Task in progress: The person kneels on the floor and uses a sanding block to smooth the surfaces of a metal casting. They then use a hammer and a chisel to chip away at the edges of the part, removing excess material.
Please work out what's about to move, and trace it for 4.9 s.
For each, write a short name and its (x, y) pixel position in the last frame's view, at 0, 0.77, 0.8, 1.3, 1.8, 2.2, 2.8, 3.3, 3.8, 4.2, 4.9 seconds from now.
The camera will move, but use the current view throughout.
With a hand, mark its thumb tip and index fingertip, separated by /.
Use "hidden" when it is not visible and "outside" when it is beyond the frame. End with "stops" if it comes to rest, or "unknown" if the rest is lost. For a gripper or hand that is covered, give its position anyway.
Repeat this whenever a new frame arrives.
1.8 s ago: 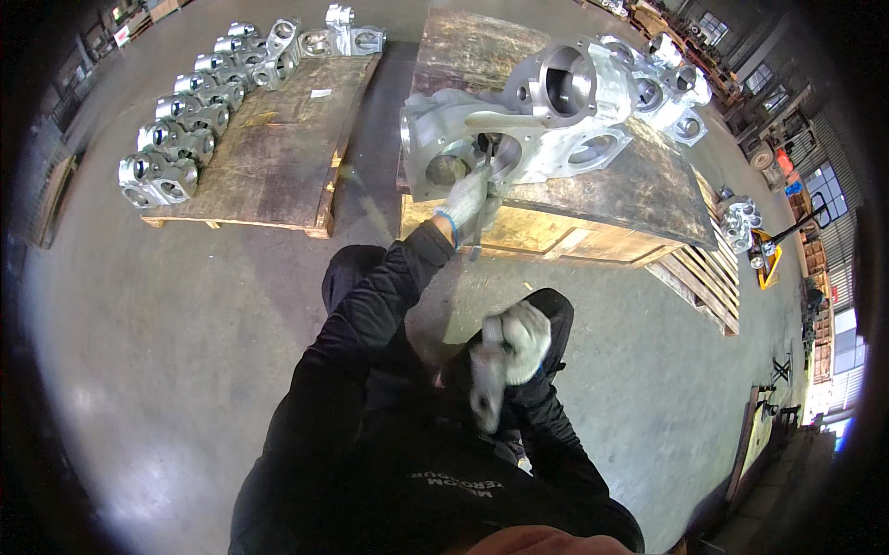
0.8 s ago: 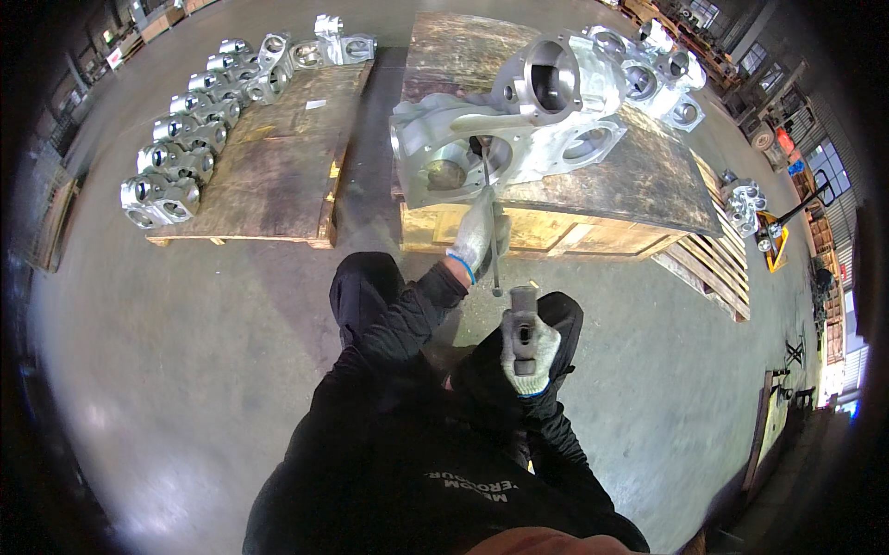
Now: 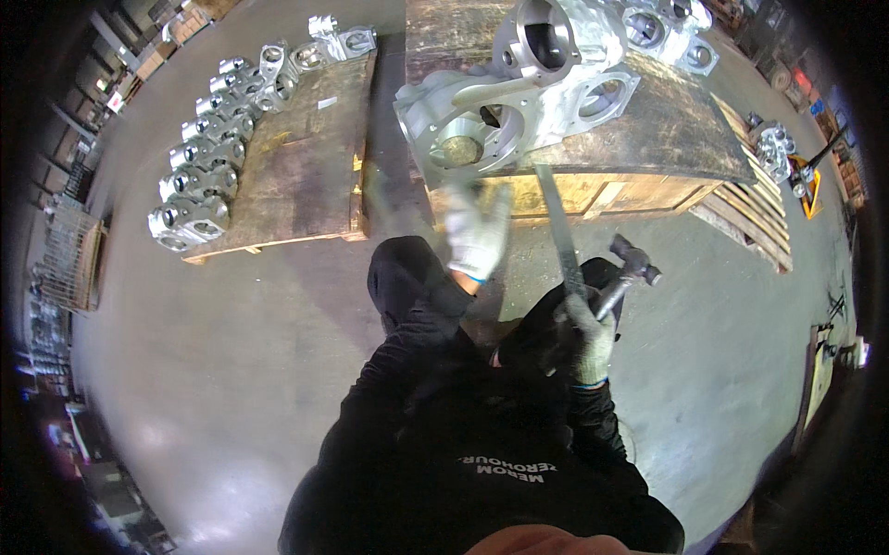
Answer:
ball-peen hammer: (613, 291) (653, 287) (654, 286) (646, 224) (656, 184) (656, 184) (649, 221) (712, 296) (716, 340) (716, 344) (729, 341)
flat steel chisel: (561, 236) (610, 234) (610, 232) (593, 185) (615, 175) (604, 164) (595, 199) (600, 192) stops
left hand: (504, 190)/(472, 174) (422, 173)/(407, 150) (415, 168)/(408, 144) (463, 161)/(439, 130) (602, 184)/(617, 158) (549, 69)/(543, 53) (598, 234)/(625, 212) (624, 215)/(625, 205) (622, 208)/(627, 195) (626, 212)/(628, 200) (623, 216)/(632, 196)
right hand: (570, 300)/(568, 295) (617, 285)/(618, 291) (619, 286)/(619, 292) (615, 230)/(608, 251) (635, 186)/(632, 199) (635, 182)/(630, 194) (626, 222)/(615, 231) (707, 286)/(688, 304) (704, 310)/(680, 333) (703, 312)/(682, 334) (712, 306)/(695, 327)

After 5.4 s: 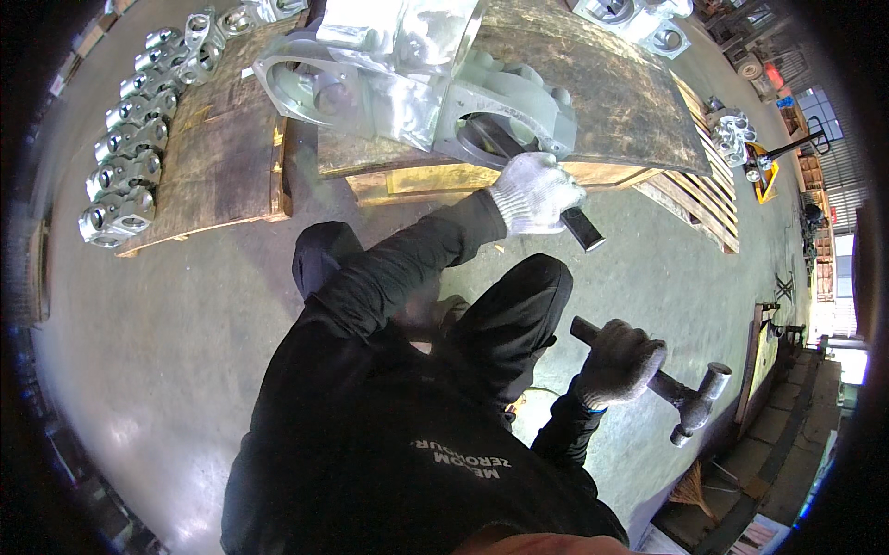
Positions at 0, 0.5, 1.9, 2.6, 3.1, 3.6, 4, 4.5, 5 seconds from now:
ball-peen hammer: (663, 386) (665, 375) (643, 371) (566, 290) (601, 329) (614, 343) (618, 330) (555, 261) (560, 246)
flat steel chisel: (542, 185) (536, 179) (531, 170) (519, 170) (517, 167) (520, 160) (520, 152) (517, 147) (517, 143)
left hand: (562, 223)/(570, 200) (560, 217)/(567, 194) (556, 203)/(562, 185) (543, 192)/(550, 183) (537, 184)/(542, 181) (546, 189)/(549, 174) (544, 181)/(548, 168) (542, 180)/(545, 163) (535, 171)/(541, 160)
right hand: (656, 345)/(630, 360) (648, 331)/(626, 351) (623, 331)/(597, 343) (526, 279)/(527, 292) (576, 302)/(561, 312) (594, 306)/(570, 322) (599, 293)/(584, 308) (544, 246)/(536, 259) (531, 236)/(523, 251)

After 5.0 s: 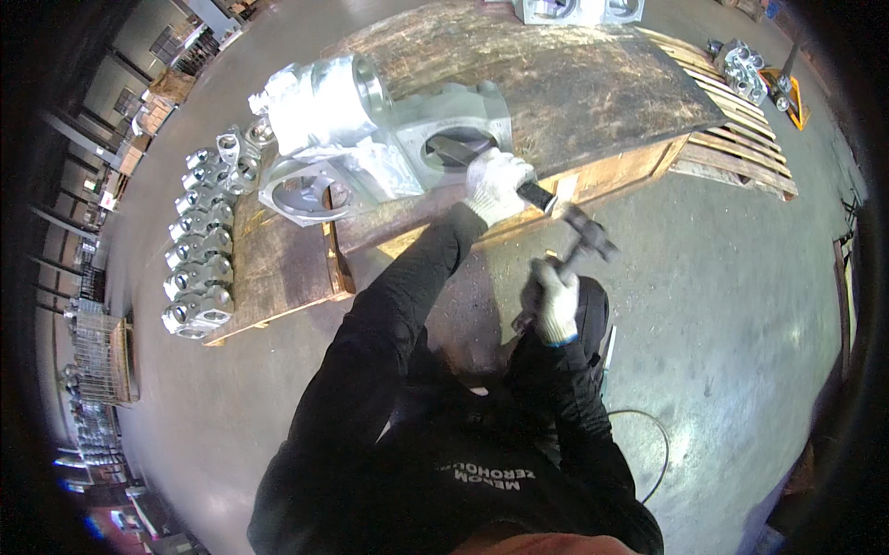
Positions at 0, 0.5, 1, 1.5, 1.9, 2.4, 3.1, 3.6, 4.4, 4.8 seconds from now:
ball-peen hammer: (568, 259) (594, 268) (608, 273) (541, 242) (561, 234) (550, 214) (564, 244) (717, 400) (658, 349) (649, 340)
flat steel chisel: (500, 175) (498, 169) (495, 173) (492, 173) (499, 191) (492, 210) (497, 235) (505, 202) (505, 211) (505, 213)
silver metal casting: (378, 140) (378, 140) (378, 140) (378, 140) (378, 140) (386, 150) (374, 174) stops
left hand: (528, 195)/(528, 183) (525, 187)/(526, 173) (523, 192)/(524, 178) (519, 193)/(522, 181) (525, 232)/(533, 217) (389, 115)/(387, 93) (524, 251)/(524, 224) (536, 198)/(521, 196) (538, 214)/(525, 209) (537, 212)/(520, 215)
right hand: (536, 258)/(533, 275) (563, 263)/(564, 276) (580, 257)/(578, 279) (516, 253)/(515, 262) (535, 230)/(541, 224) (516, 228)/(523, 227) (548, 248)/(533, 268) (715, 353)/(666, 366) (599, 316)/(598, 338) (611, 311)/(610, 339)

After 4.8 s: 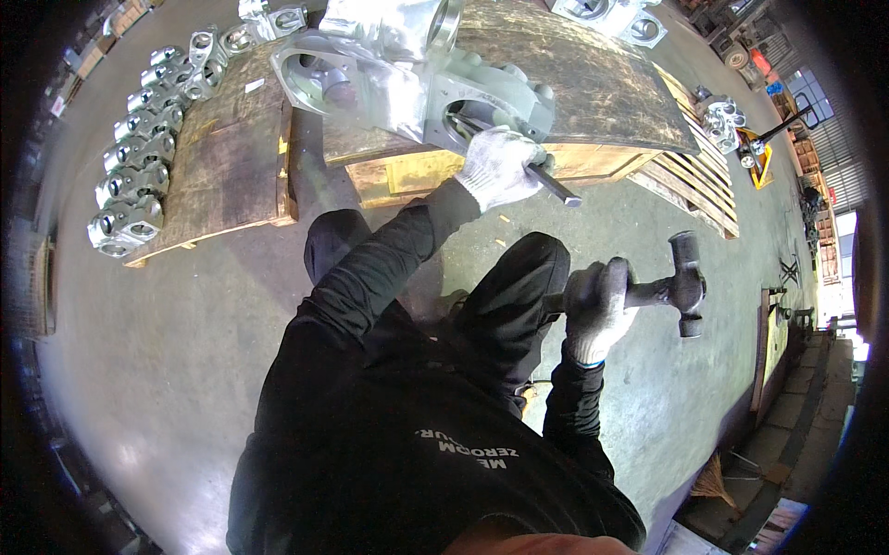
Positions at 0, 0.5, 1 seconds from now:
ball-peen hammer: (640, 294) (684, 312) (653, 290)
flat steel chisel: (517, 160) (521, 141) (518, 142)
left hand: (548, 166)/(530, 165) (548, 146)/(535, 138) (544, 150)/(532, 146)
right hand: (611, 263)/(604, 289) (665, 280)/(645, 301) (611, 257)/(602, 284)

